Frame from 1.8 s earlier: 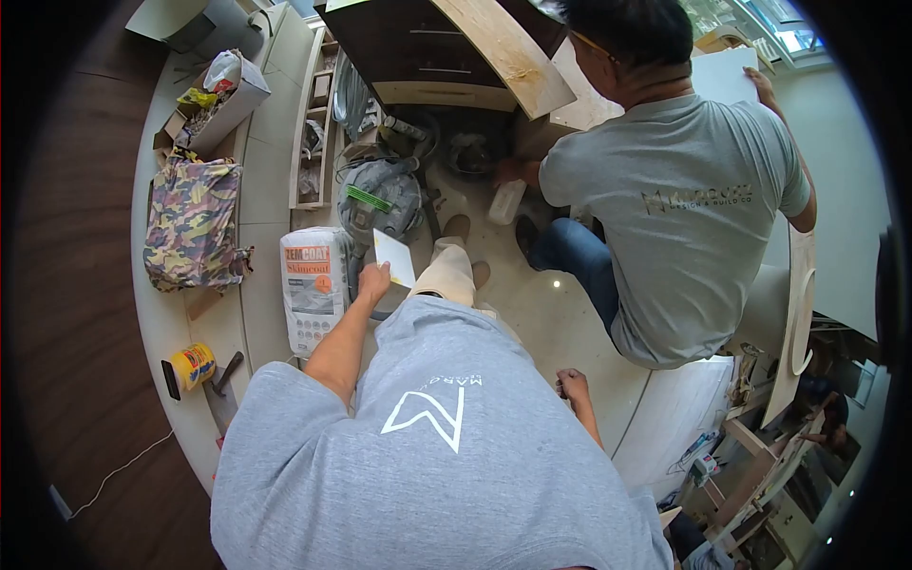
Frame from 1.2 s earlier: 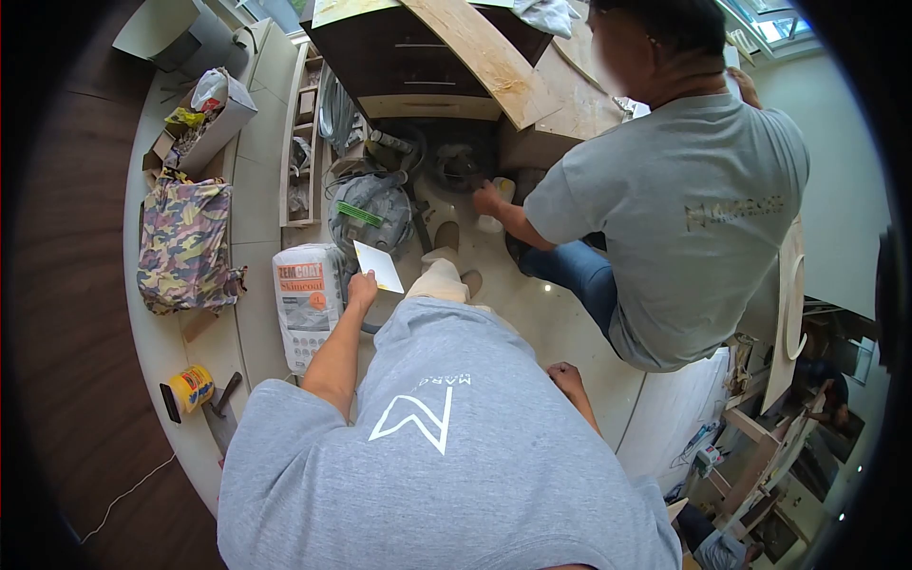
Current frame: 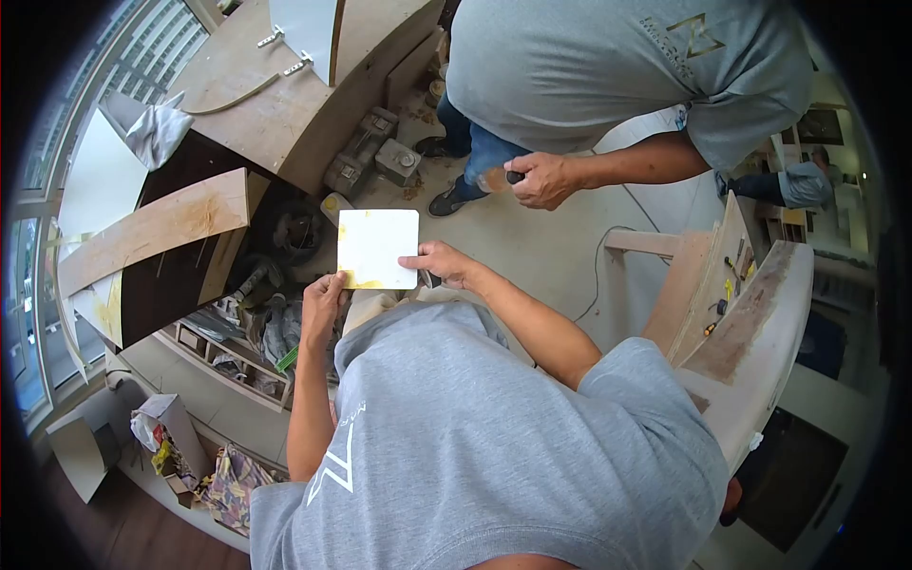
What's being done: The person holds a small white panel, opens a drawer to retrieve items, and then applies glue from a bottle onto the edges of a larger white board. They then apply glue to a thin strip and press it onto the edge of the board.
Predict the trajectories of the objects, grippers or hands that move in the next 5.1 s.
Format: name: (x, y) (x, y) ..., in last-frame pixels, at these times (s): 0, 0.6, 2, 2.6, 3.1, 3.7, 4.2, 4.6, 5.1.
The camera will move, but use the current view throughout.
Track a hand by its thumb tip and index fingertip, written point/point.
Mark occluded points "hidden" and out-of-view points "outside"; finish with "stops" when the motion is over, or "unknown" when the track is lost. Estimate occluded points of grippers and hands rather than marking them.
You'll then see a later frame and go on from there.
small white glue-stained panel: (378, 249) (370, 233) (421, 220) (438, 252) (441, 255) (440, 249) (464, 249) (453, 242) (458, 250)
small black and silver tape measure: (430, 276) (424, 270) (473, 249) (477, 280) (483, 282) (482, 277) (502, 276) (494, 265) (495, 276)
left hand: (342, 270)/(347, 289) (301, 251)/(321, 256) (217, 339)/(224, 342) (391, 238)/(383, 225) (376, 194)/(366, 191) (338, 208)/(336, 209) (317, 348)/(314, 347) (296, 337)/(308, 335) (306, 299)/(308, 293)
right hand: (399, 261)/(397, 264) (397, 248)/(394, 253) (448, 226)/(446, 236) (457, 254)/(456, 264) (461, 255)/(462, 265) (461, 252)/(460, 260) (482, 249)/(482, 256) (472, 241)/(473, 251) (475, 249)/(477, 260)

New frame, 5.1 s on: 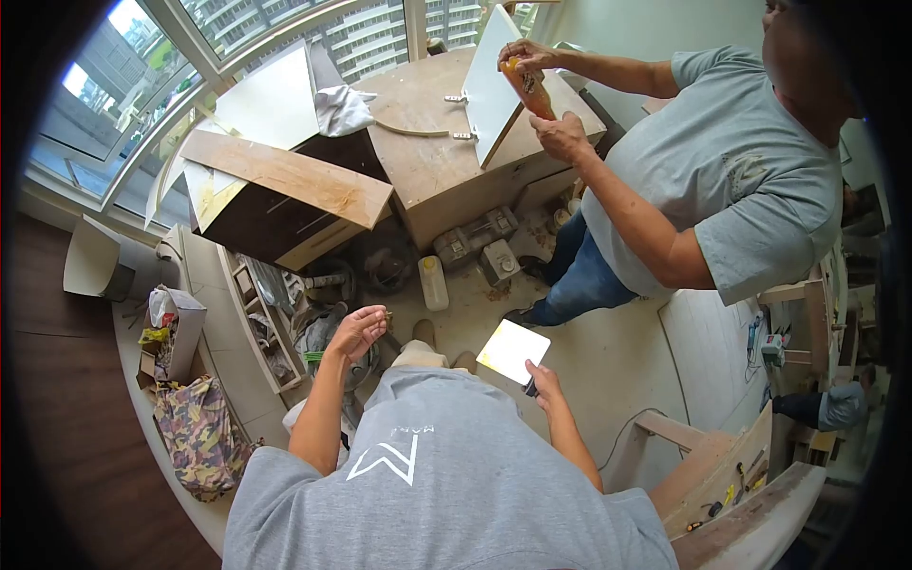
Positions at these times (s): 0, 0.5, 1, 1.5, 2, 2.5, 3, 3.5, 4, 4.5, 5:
left hand: (379, 312)/(382, 309) (381, 319)/(388, 319) (386, 322)/(389, 331) (390, 317)/(396, 312) (380, 315)/(383, 325) (381, 326)/(388, 322) (426, 264)/(436, 260) (386, 143)/(392, 141) (411, 68)/(410, 81) (486, 103)/(490, 128) (475, 121)/(482, 142)

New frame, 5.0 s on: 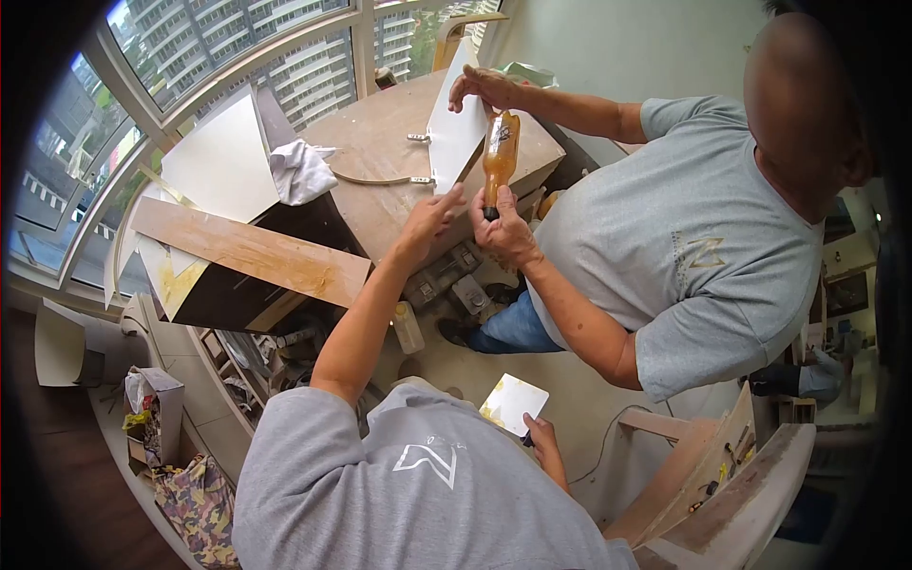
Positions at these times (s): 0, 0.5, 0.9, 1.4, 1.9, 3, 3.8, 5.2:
small white glue-stained panel: (514, 405) (513, 404) (511, 400) (512, 408) (524, 407) (527, 407) (527, 408) (475, 400)
small black and silver tape measure: (527, 439) (527, 437) (528, 435) (526, 442) (538, 440) (544, 435) (544, 436) (506, 436)
left hand: (457, 189)/(462, 208) (422, 335)/(422, 350) (434, 325)/(434, 338) (434, 339)/(433, 352) (450, 354)/(449, 364) (455, 363)/(453, 375) (455, 360)/(455, 367) (448, 377)/(443, 380)
right hand: (524, 413)/(521, 423) (523, 411)/(519, 420) (522, 410)/(519, 420) (522, 417)/(519, 426) (535, 415)/(531, 424) (538, 411)/(538, 421) (537, 413)/(536, 422) (491, 417)/(490, 422)

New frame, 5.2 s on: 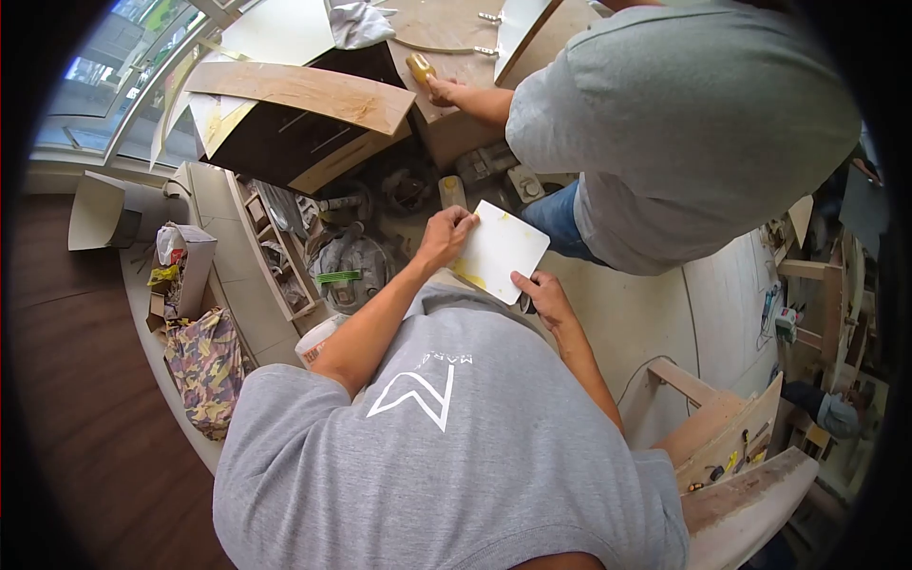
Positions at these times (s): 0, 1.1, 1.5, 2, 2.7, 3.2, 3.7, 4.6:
small white glue-stained panel: (500, 251) (510, 264) (555, 259) (536, 222) (511, 142) (448, 168) (494, 184) (481, 142)
small black and silver tape measure: (526, 302) (538, 320) (569, 314) (543, 277) (502, 208) (504, 161) (497, 133) hidden
left hand: (475, 217)/(470, 223) (477, 225)/(461, 242) (452, 201)/(458, 202) (487, 160)/(486, 153) (502, 96)/(491, 118) (492, 117)/(489, 111) (518, 137)/(511, 144) (459, 104)/(440, 121)
right hand: (514, 274)/(512, 282) (529, 287)/(521, 299) (566, 284)/(558, 292) (541, 239)/(534, 254) (482, 187)/(487, 196) (501, 134)/(490, 136) (509, 117)/(489, 137) (520, 102)/(517, 102)

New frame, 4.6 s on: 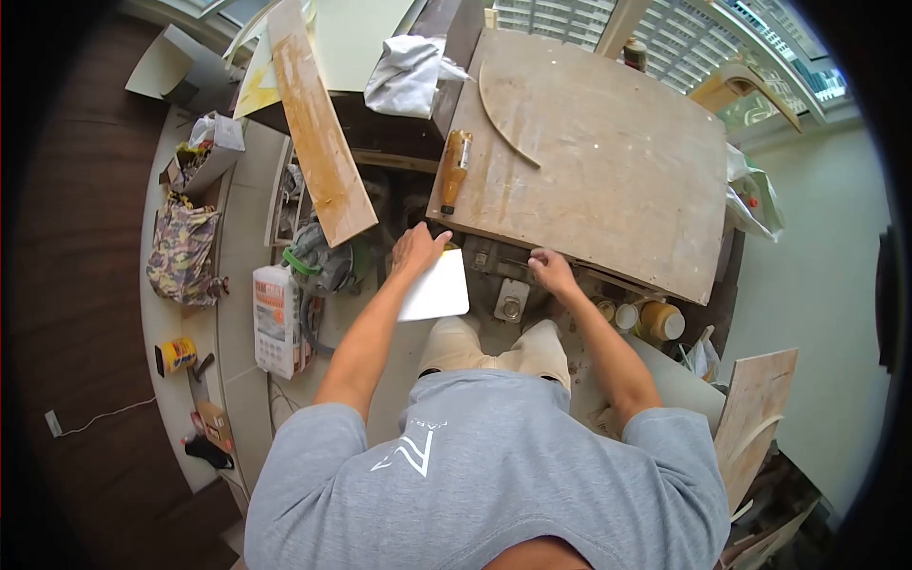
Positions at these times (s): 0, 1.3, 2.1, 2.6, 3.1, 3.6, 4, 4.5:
small white glue-stained panel: (435, 285) (379, 385) (373, 397) (373, 392) (418, 388) (385, 399) (374, 430) (370, 397)
bottle of amber glue: (455, 170) (330, 46) (320, 53) stops
thin curved edging strip: (497, 124) hidden outside (337, 26) stops
left hand: (447, 233)/(424, 231) (381, 339)/(382, 346) (373, 355)/(373, 364) (381, 356)/(379, 363) (437, 344)/(430, 355) (391, 354)/(387, 362) (379, 397)/(376, 405) (381, 360)/(376, 366)
right hand: (529, 261)/(532, 255) (319, 60)/(346, 48) (463, 24)/(463, 8) (462, 250)/(464, 242) (560, 272)/(562, 278) (558, 268)/(558, 263) (578, 268)/(575, 263) (570, 270)/(582, 271)

